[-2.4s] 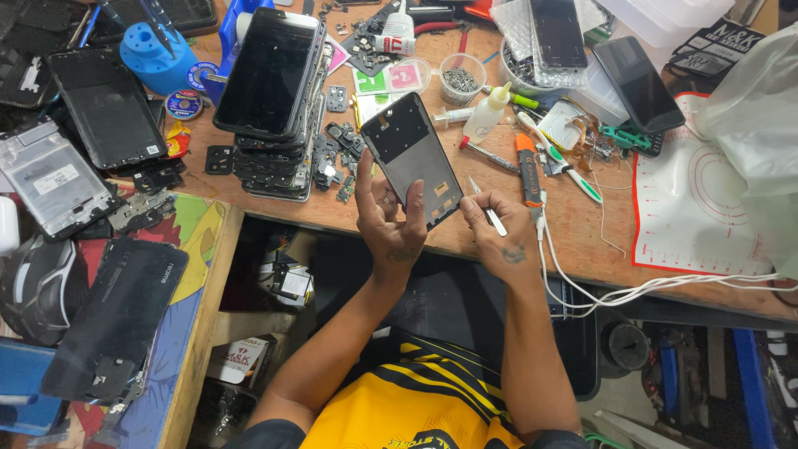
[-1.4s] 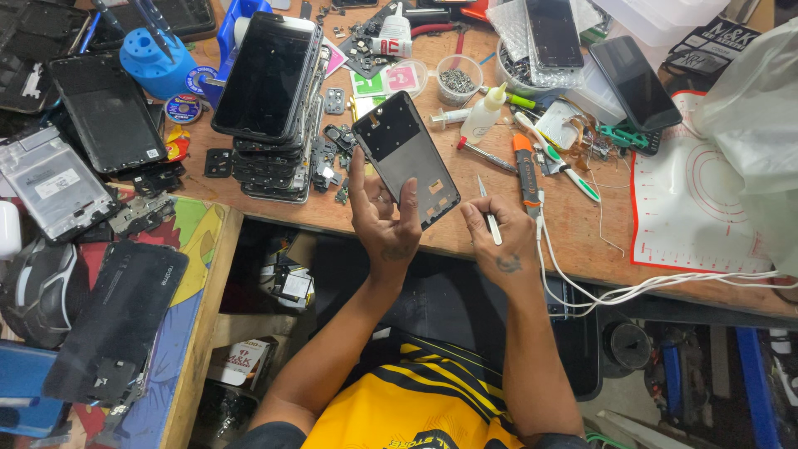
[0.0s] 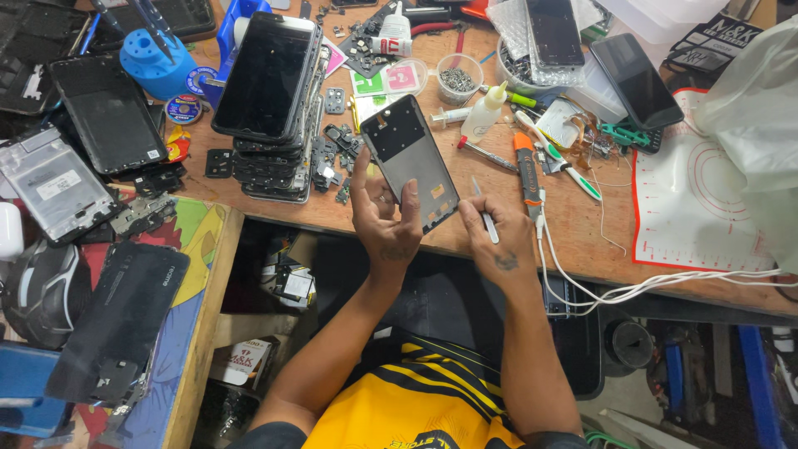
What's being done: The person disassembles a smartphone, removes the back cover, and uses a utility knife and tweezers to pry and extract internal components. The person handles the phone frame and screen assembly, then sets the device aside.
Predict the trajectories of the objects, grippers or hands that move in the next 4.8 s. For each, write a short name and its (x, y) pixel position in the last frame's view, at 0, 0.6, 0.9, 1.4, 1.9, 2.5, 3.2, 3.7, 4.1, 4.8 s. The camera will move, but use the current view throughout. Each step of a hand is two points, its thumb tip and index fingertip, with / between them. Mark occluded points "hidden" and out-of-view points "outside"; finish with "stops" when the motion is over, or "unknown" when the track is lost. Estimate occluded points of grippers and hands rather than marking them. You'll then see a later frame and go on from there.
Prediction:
black and silver phone frame: (410, 163) (420, 177) (421, 175) (423, 170) (424, 171) (428, 177) (429, 174) (431, 173) (431, 176) (430, 191)
metal tweezers: (485, 211) (469, 234) (473, 246) (486, 256) (484, 254) (478, 250) (476, 224) (486, 254) (477, 224) (478, 217)
left hand: (413, 185)/(363, 149) (420, 188)/(383, 133) (428, 198)/(411, 142) (430, 190)/(416, 148) (430, 192)/(391, 127) (438, 190)/(404, 130) (440, 193)/(400, 142) (437, 193)/(400, 141) (441, 197)/(404, 143) (440, 209)/(410, 161)
right hand: (467, 203)/(468, 210) (465, 233)/(461, 206) (460, 232)/(463, 214) (477, 237)/(481, 238) (473, 236)/(476, 236) (468, 231)/(475, 229) (463, 201)/(468, 200) (476, 238)/(480, 236) (465, 205)/(470, 205) (465, 200)/(468, 199)

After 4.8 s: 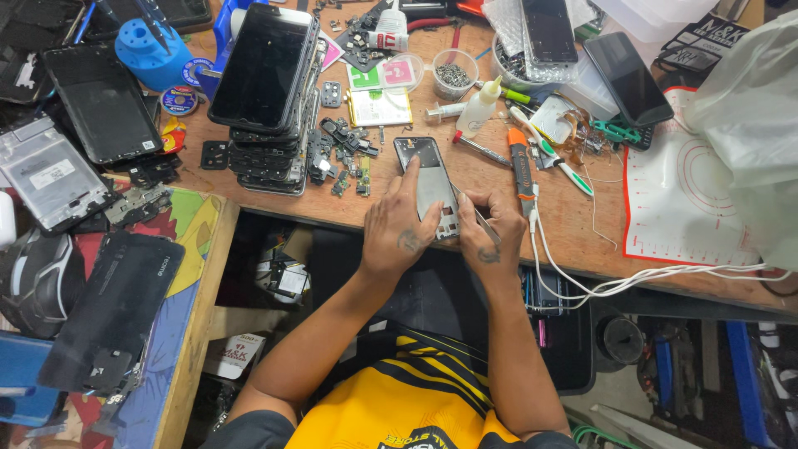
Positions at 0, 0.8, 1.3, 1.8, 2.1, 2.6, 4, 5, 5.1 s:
black and silver phone frame: (429, 187) (439, 199) (441, 199) (441, 202) (434, 199) (438, 203) (457, 237) (433, 192) (434, 193)
metal tweezers: (476, 213) (490, 241) (482, 256) (502, 259) (520, 249) (529, 222) (527, 203) (468, 231) (468, 231)
left hand: (439, 206)/(409, 158) (446, 188)/(429, 145) (448, 186)/(430, 149) (434, 163)/(423, 144) (408, 151)/(395, 123) (403, 194)/(386, 147) (450, 219)/(466, 218) (439, 194)/(407, 144) (436, 196)/(401, 141)
right hand: (463, 197)/(467, 196) (465, 231)/(466, 219) (462, 252)/(459, 246) (473, 252)/(480, 248) (485, 242)/(497, 238) (500, 215)/(515, 205) (497, 188)/(508, 187) (454, 232)/(461, 204) (450, 231)/(459, 203)

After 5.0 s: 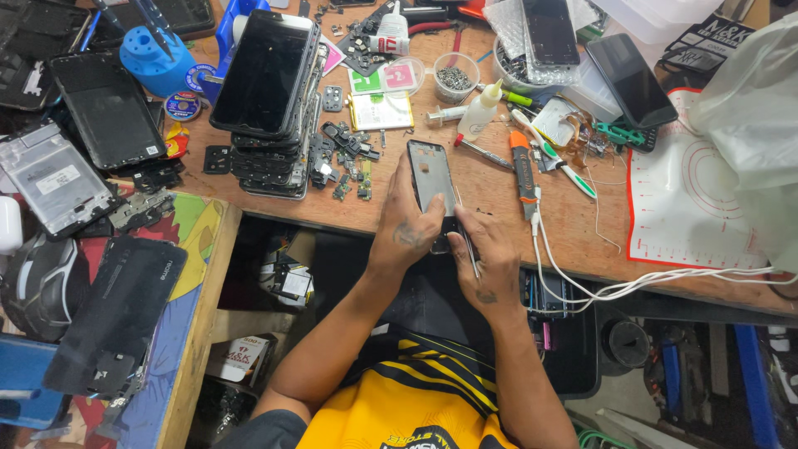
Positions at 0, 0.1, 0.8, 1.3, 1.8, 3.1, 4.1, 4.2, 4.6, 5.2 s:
black and silver phone frame: (433, 195) (433, 196) (414, 185) (415, 188) (421, 189) (422, 190) (425, 197) (427, 198) (441, 225) (453, 248)
metal tweezers: (468, 233) (467, 234) (476, 232) (537, 261) (485, 258) (472, 256) (466, 198) (473, 189) (500, 192) (515, 202)
left hand: (438, 196)/(406, 147) (435, 199)/(401, 144) (410, 186)/(376, 139) (412, 187)/(381, 139) (417, 189)/(390, 139) (418, 191)/(383, 148) (420, 197)/(394, 147) (416, 194)/(398, 152) (425, 212)/(421, 171) (436, 192)/(440, 180)
right hand: (453, 234)/(460, 207) (449, 234)/(458, 206) (457, 242)/(460, 214) (518, 260)/(526, 236) (478, 248)/(477, 230) (463, 235)/(462, 230) (448, 182)/(453, 167) (454, 179)/(458, 165) (470, 176)/(474, 167) (480, 181)/(482, 187)

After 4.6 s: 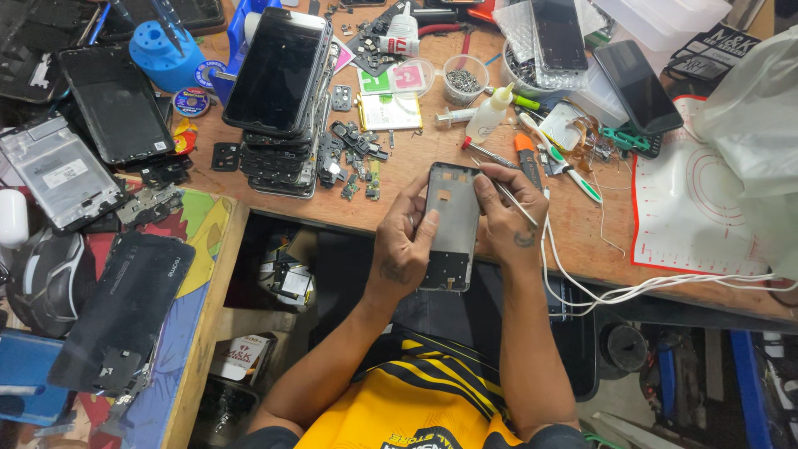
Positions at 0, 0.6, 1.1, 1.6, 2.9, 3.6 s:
black and silver phone frame: (449, 227) (460, 250) (460, 225) (459, 238) (470, 258) (520, 232)
metal tweezers: (507, 195) (523, 205) (508, 224) (500, 232) (514, 236) hidden
left hand: (433, 214)/(430, 173) (445, 194)/(448, 182) (427, 175)/(424, 179) (445, 184)/(415, 202) (460, 212)/(451, 202) (461, 215)/(459, 216)
right hand: (478, 179)/(482, 170) (488, 183)/(490, 190) (476, 210)/(479, 200) (471, 224)/(474, 215) (486, 234)/(483, 226) (598, 206)/(581, 183)

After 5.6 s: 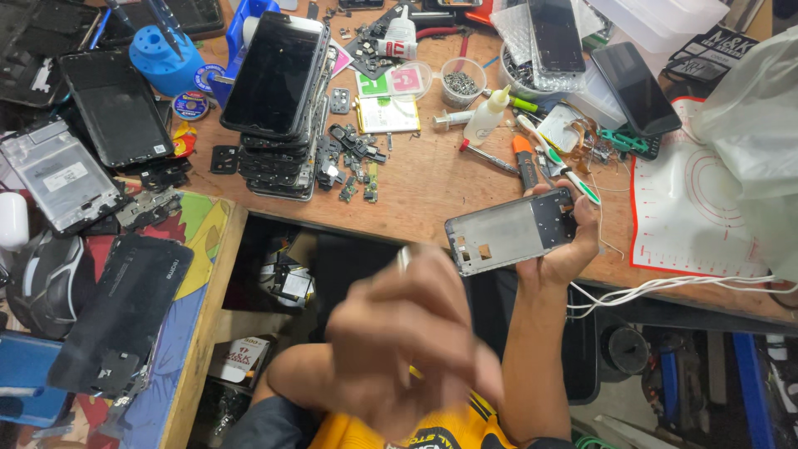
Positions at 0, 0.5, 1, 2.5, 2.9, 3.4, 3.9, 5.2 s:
black and silver phone frame: (512, 232) (505, 234) (502, 234) (497, 241) (499, 242) (504, 238) (492, 220) (469, 181)
metal tweezers: hidden hidden hidden (562, 228) (565, 230) hidden hidden (464, 228)
left hand: (440, 382)/(435, 364) outside outside (497, 206)/(464, 219) (495, 210)/(487, 213) (475, 224)/(488, 217) (473, 197)/(478, 201) (439, 178)/(448, 163)
right hand: (588, 200)/(563, 185) (581, 203)/(556, 185) (577, 203)/(552, 186) (557, 203)/(530, 188) (564, 203)/(531, 188) (568, 187)/(529, 178) (558, 186)/(551, 170) (455, 225)/(460, 214)

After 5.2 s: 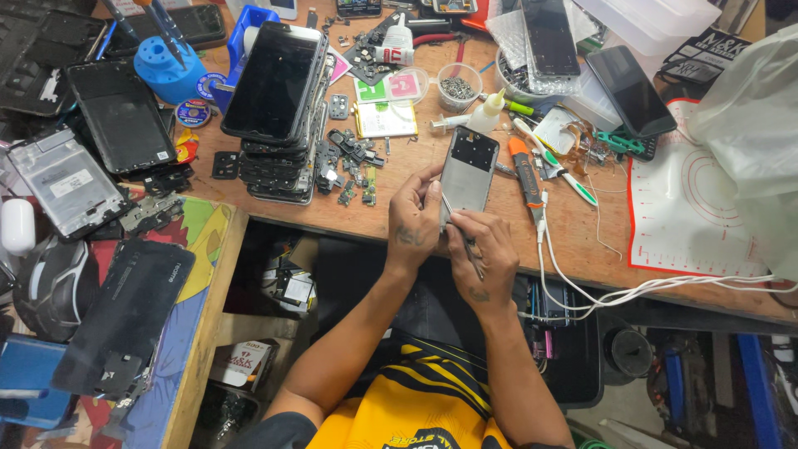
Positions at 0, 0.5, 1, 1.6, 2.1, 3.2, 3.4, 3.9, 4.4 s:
black and silver phone frame: (466, 185) (469, 199) (463, 220) (464, 195) (420, 187) (431, 194) (423, 191) (409, 186) (408, 189)
metal tweezers: (460, 231) (473, 221) (493, 213) (503, 232) (473, 231) (490, 215) (494, 205) (469, 190) (452, 194)
left hand: (436, 182)/(446, 166) (440, 206)/(448, 189) (432, 224)/(439, 204) (447, 213)/(434, 177) (404, 185)/(431, 179) (423, 199)/(430, 172) (408, 184)/(423, 165) (392, 177)/(406, 158) (390, 181)/(407, 166)
right hand: (452, 228)/(456, 216) (461, 212)/(466, 198) (484, 206)/(488, 190) (472, 219)/(482, 203) (440, 231)/(454, 205) (462, 218)/(472, 201) (460, 219)/(477, 189) (440, 217)/(457, 177) (529, 249)/(557, 229)

